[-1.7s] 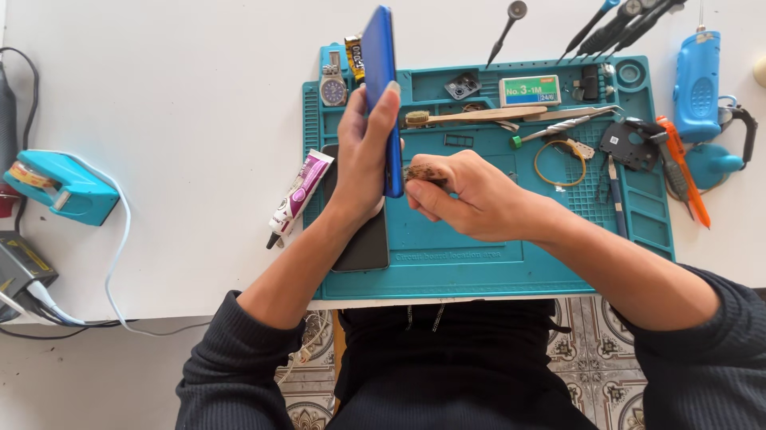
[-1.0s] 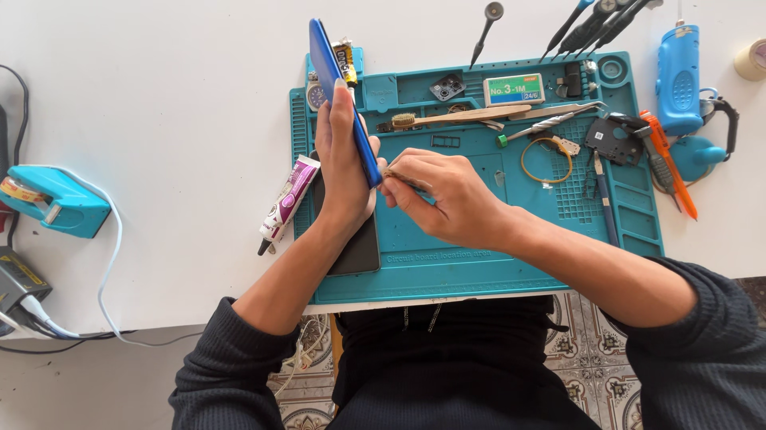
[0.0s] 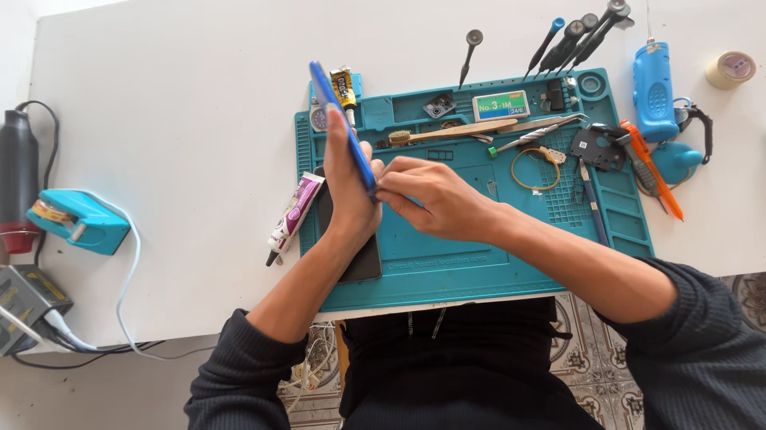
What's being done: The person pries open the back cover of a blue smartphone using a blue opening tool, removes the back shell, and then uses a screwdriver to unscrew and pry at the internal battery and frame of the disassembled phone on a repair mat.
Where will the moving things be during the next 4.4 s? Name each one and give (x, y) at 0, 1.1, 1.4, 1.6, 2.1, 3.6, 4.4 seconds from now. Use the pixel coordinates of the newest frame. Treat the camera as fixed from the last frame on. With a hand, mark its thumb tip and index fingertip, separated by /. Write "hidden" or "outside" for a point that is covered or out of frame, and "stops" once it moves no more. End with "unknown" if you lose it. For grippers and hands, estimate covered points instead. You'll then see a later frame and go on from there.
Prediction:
blue phone back cover: (345, 129) (426, 138) (423, 139) (415, 144) (408, 151) (430, 175) (400, 168)
smartphone body with battery: (348, 129) (435, 138) (431, 138) (424, 144) (418, 151) (437, 176) (404, 167)
translucent pry pick: (387, 190) (475, 179) (470, 175) (464, 180) (450, 184) (459, 199) (429, 207)
left hand: (327, 118)/(357, 133) (424, 131)/(434, 124) (421, 134)/(428, 126) (417, 143)/(420, 122) (407, 148)/(416, 126) (436, 161)/(439, 151) (394, 137)/(412, 157)
right hand: (383, 200)/(381, 193) (469, 185)/(456, 212) (464, 179)/(455, 207) (457, 183)/(455, 212) (437, 190)/(441, 214) (445, 208)/(440, 220) (420, 216)/(427, 239)

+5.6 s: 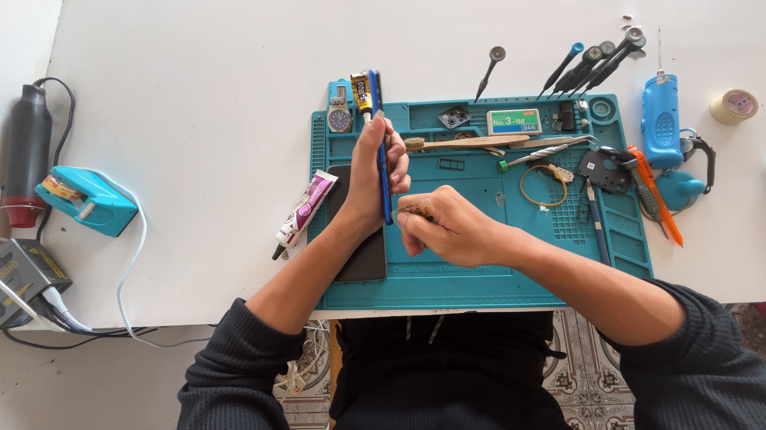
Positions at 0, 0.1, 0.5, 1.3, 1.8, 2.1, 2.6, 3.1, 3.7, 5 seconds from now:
blue phone back cover: (381, 147) (385, 149) (380, 150) (356, 141) (364, 136) (360, 133) (334, 132) (338, 137) (353, 153) (425, 130)
smartphone body with battery: (384, 147) (388, 149) (385, 150) (363, 140) (370, 136) (366, 133) (342, 132) (343, 138) (358, 153) (430, 131)
translucent pry pick: (412, 211) (412, 211) (408, 209) (404, 198) (399, 208) (397, 209) (388, 217) (390, 226) (390, 229) hidden
left hand: (374, 118)/(391, 136) (381, 121)/(394, 139) (373, 124)/(386, 144) (346, 112)/(365, 132) (357, 105)/(373, 129) (350, 101)/(369, 123) (326, 103)/(343, 123) (318, 107)/(343, 141) (334, 124)/(362, 150) (431, 101)/(439, 124)
right hand: (402, 219)/(418, 242) (401, 220)/(420, 246) (390, 219)/(410, 241) (382, 214)/(400, 237) (384, 214)/(391, 226) (378, 213)/(382, 219) (351, 213)/(357, 223) (355, 215)/(365, 221) (369, 223)/(380, 227) (476, 200)/(480, 179)

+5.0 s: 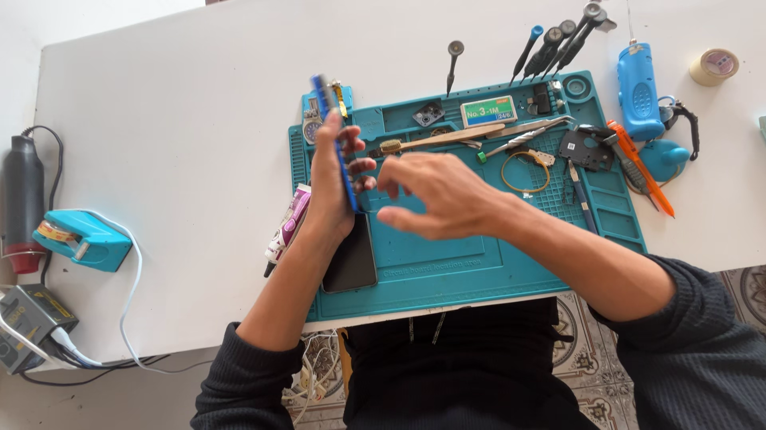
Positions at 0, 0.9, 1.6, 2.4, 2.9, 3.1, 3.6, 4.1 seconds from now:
blue phone back cover: (336, 145) (370, 169) (315, 167) (311, 225) (325, 238) (342, 248) (336, 252) (336, 252)
smartphone body with battery: (342, 145) (410, 169) (411, 175) (400, 206) (433, 222) (448, 235) (446, 253) (421, 246)
left hand: (331, 117)/(356, 135) (371, 145)/(395, 157) (310, 170)/(287, 104) (329, 202)/(305, 171) (324, 194)/(306, 188) (326, 200)/(304, 199) (356, 224)/(333, 183) (396, 309)/(380, 227)
right hand: (386, 212)/(393, 189) (409, 126)/(404, 132) (412, 139)/(419, 105) (382, 176)/(398, 151) (413, 188)/(436, 168) (440, 226)/(464, 188) (442, 245)/(474, 214) (430, 232)/(464, 214)

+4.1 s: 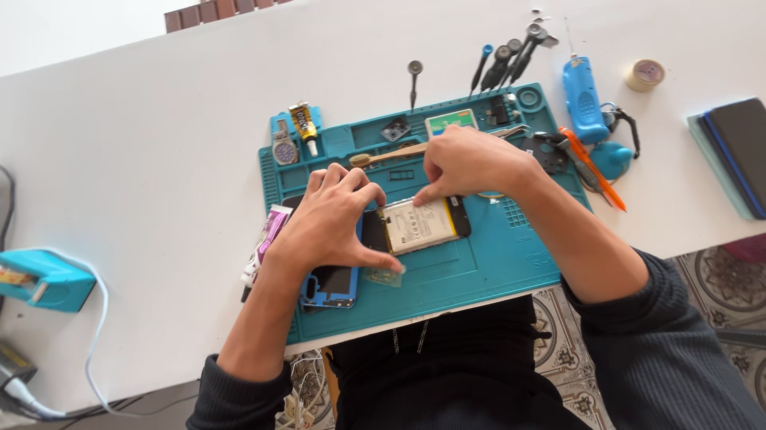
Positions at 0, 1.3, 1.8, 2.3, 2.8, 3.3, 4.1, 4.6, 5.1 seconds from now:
smartphone body with battery: (414, 226) (432, 183) (432, 183) (441, 194) (436, 204) (438, 199) (435, 199) (425, 204) (367, 225)
translucent pry pick: (384, 275) (377, 258) (380, 219) (383, 188) stops
gray precision screwdriver: (585, 165) (585, 165) (585, 165) (585, 165) (585, 165) (585, 165) (585, 165) (585, 165) (556, 147)
left hand: (399, 279)/(377, 209) (385, 218)/(393, 166) (390, 220)/(392, 169) (408, 238)/(401, 175) (412, 258)/(392, 184) (414, 252)/(393, 179) (412, 252)/(392, 180) (407, 244)/(380, 185) (347, 238)/(322, 200)
right hand: (422, 209)/(450, 191) (424, 242)/(417, 221) (413, 232)/(410, 216) (447, 132)/(450, 125) outside (549, 47)/(555, 26) (545, 47)/(556, 14) outside (516, 158)/(531, 150)

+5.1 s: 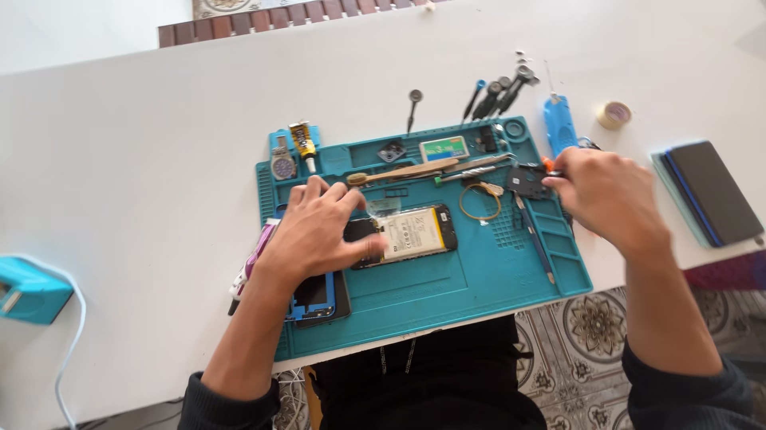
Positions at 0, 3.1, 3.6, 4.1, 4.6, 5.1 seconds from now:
smartphone body with battery: (401, 235) (390, 231) (390, 231) (374, 236) (384, 236) (384, 236)
gray precision screwdriver: (554, 173) (422, 194) (422, 186) (419, 188) (421, 195) (426, 199)
right hand: (544, 178)/(555, 171) (413, 172)/(428, 169) (417, 162)/(430, 161) (412, 163)/(425, 164) (413, 177)/(430, 177) (421, 182)/(437, 183)

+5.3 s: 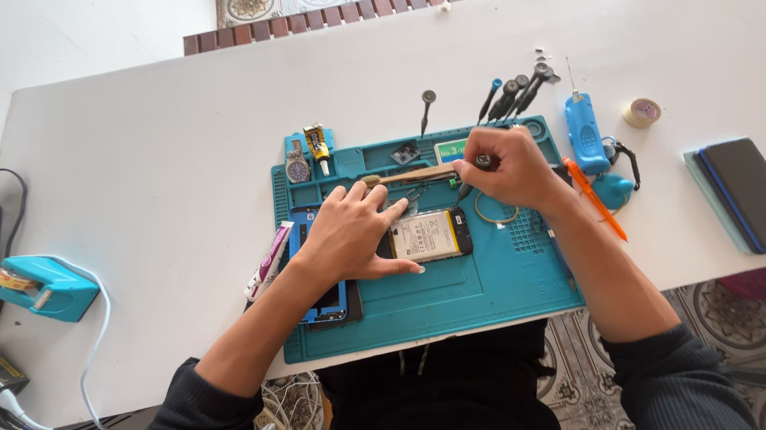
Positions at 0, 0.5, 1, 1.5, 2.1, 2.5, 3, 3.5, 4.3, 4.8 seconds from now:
translucent pry pick: (407, 208) (436, 188) (435, 191) (435, 191) (435, 191) (435, 191) (435, 191) (435, 191) hidden hidden
gray precision screwdriver: (468, 184) (450, 169) (444, 164) (443, 167) (440, 153) (453, 166) (470, 172) (472, 187) (418, 194) (401, 194)
left hand: (422, 277)/(397, 202) (433, 277)/(426, 212) (429, 246)/(411, 177) (416, 229)/(385, 200) (405, 220)/(377, 172) (412, 226)/(392, 185) (419, 277)/(384, 225) (415, 279)/(396, 225) (378, 271)/(368, 213) (403, 226)/(388, 210)
right hand: (459, 165)/(473, 168) (444, 162)/(446, 162) (447, 157)/(445, 159) (443, 158)/(444, 160) (442, 149)/(439, 147) (450, 156)/(457, 163) (462, 153)/(472, 166) (457, 174)/(478, 182) (416, 205)/(419, 187) (409, 199)/(406, 169)

